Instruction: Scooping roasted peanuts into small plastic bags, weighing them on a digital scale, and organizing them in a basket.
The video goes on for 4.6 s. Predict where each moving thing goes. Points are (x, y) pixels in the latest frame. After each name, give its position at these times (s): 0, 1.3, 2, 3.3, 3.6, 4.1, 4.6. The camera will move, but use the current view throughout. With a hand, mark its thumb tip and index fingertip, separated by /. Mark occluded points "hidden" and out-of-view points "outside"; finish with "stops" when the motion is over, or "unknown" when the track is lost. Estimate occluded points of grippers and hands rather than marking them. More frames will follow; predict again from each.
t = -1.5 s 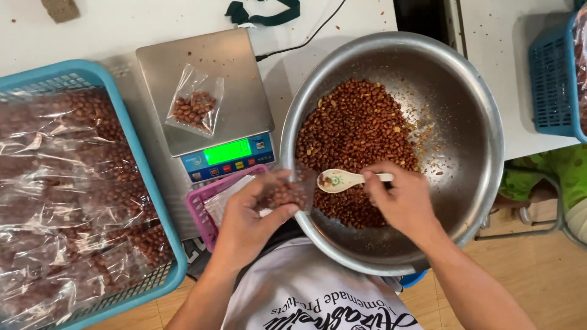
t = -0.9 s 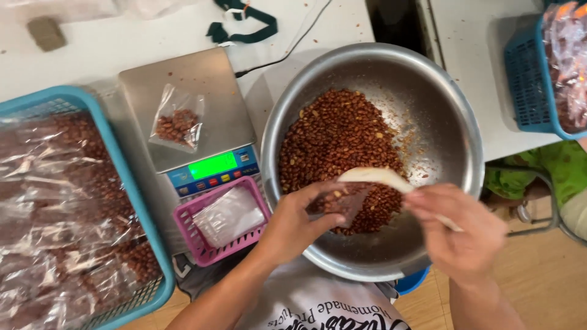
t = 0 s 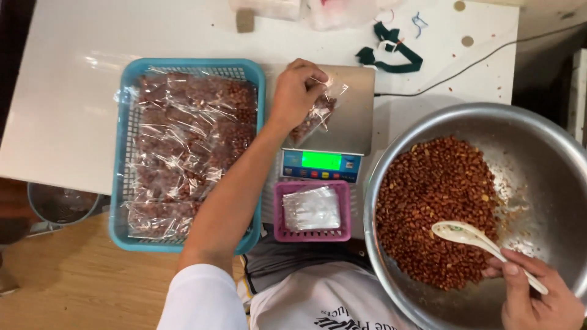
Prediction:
white plastic spoon: (477, 240) hidden (450, 210) (405, 206) (450, 218) (414, 255) (459, 259)
small clear peanut bag: (308, 123) (129, 103) hidden hidden hidden hidden hidden
small clear peanut bag: (325, 99) (301, 121) stops
small clear peanut bag: hidden hidden hidden (332, 204) (337, 218) (349, 237) (407, 247)
left hand: (322, 85)/(326, 81) (139, 127)/(139, 108) (312, 214)/(305, 210) (334, 216)/(338, 212) (337, 215)/(341, 216) (345, 221)/(348, 223) (407, 242)/(408, 227)

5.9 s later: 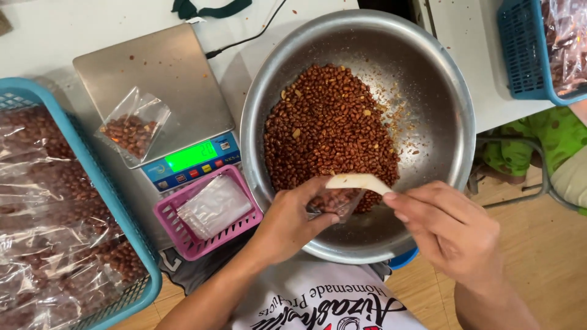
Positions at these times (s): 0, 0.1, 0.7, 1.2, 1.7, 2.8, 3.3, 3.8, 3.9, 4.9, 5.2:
white plastic spoon: (369, 183) (387, 170) (378, 175) (338, 204) hidden (360, 212) (351, 182) (364, 175) (369, 176) (331, 192) (348, 194)
small clear peanut bag: (133, 127) (133, 127) (133, 127) (286, 180) (317, 198) (330, 218) outside outside outside hidden hidden
small clear peanut bag: (334, 201) (334, 197) (137, 100) (144, 120) stops
small clear peanut bag: hidden hidden hidden hidden hidden hidden hidden hidden hidden (205, 213) (257, 221)
left hand: (337, 220)/(337, 180) (340, 218)/(343, 182) (149, 96)/(120, 101) (297, 197)/(279, 140) (327, 208)/(332, 178) (332, 190)/(333, 210) (7, 224)/outside outside (101, 205)/(91, 203) (212, 217)/(211, 213) (248, 210)/(256, 214)
right hand: (406, 216)/(400, 209) (428, 204)/(418, 199) (405, 190)/(401, 175) (353, 217)/(342, 196) (350, 221)/(332, 203) (352, 211)/(344, 186) (361, 185)/(368, 171) (388, 181)/(383, 170) (396, 181)/(392, 172) (349, 189)/(337, 187) (371, 191)/(357, 188)

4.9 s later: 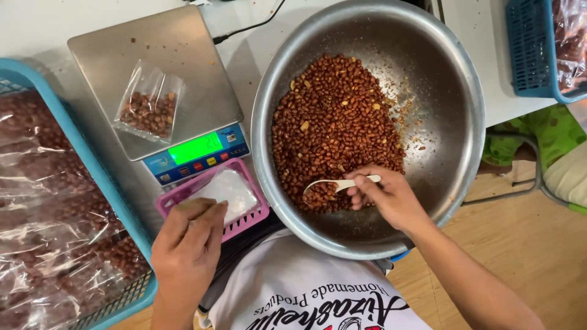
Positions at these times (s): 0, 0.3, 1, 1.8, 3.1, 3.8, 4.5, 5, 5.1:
white plastic spoon: (339, 185) (358, 187) (376, 192) (381, 202) (390, 191) (402, 189) (402, 181) (398, 184) (395, 178)
small clear peanut bag: (216, 206) (269, 214) (288, 179) (421, 176) (310, 202) (336, 192) (332, 188) (350, 187) (354, 187)
left hand: (223, 210)/(223, 206) (260, 203)/(268, 207) (288, 169)/(307, 168) (452, 168)/(438, 169) (303, 199)/(308, 193) (333, 186)/(328, 179) (328, 181)/(323, 174) (347, 182)/(344, 171) (357, 188)/(354, 170)
right hand: (358, 182)/(346, 181) (382, 185)/(368, 181) (404, 185)/(389, 185) (400, 199)/(386, 199) (417, 189)/(402, 186) (434, 185)/(418, 183) (434, 177)/(422, 176) (426, 184)/(412, 183) (421, 187)/(410, 183)

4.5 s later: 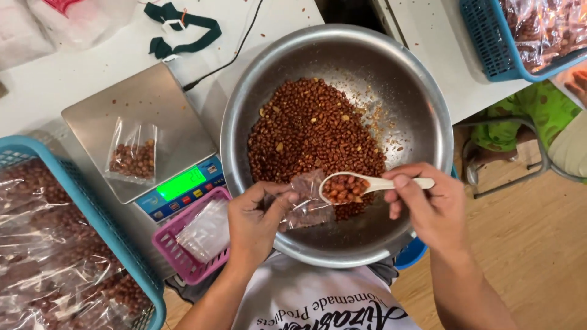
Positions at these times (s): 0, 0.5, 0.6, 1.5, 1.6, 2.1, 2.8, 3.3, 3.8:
white plastic spoon: (369, 184) (364, 188) (360, 183) (349, 188) (362, 180) (388, 165) (395, 163) (334, 193) hidden
small clear peanut bag: (132, 153) (132, 153) (132, 153) (132, 153) (132, 153) (132, 153) (132, 153) (132, 164) (304, 207)
small clear peanut bag: (305, 201) (320, 197) (324, 197) (283, 203) (299, 203) (323, 203) (132, 140) (126, 149) (118, 160)
left hand: (298, 194)/(294, 189) (314, 193)/(312, 183) (325, 198)/(321, 181) (290, 222)/(285, 185) (304, 222)/(302, 184) (325, 227)/(322, 176) (149, 129)/(151, 146) (184, 163)/(127, 148) (318, 216)/(317, 188)
right hand: (397, 176)/(387, 176) (389, 184)/(378, 185) (384, 187)/(375, 185) (372, 182)/(365, 181) (388, 178)/(381, 176) (418, 175)/(408, 168) (427, 158)/(420, 159) (358, 192)/(352, 183) (340, 227)/(321, 210)

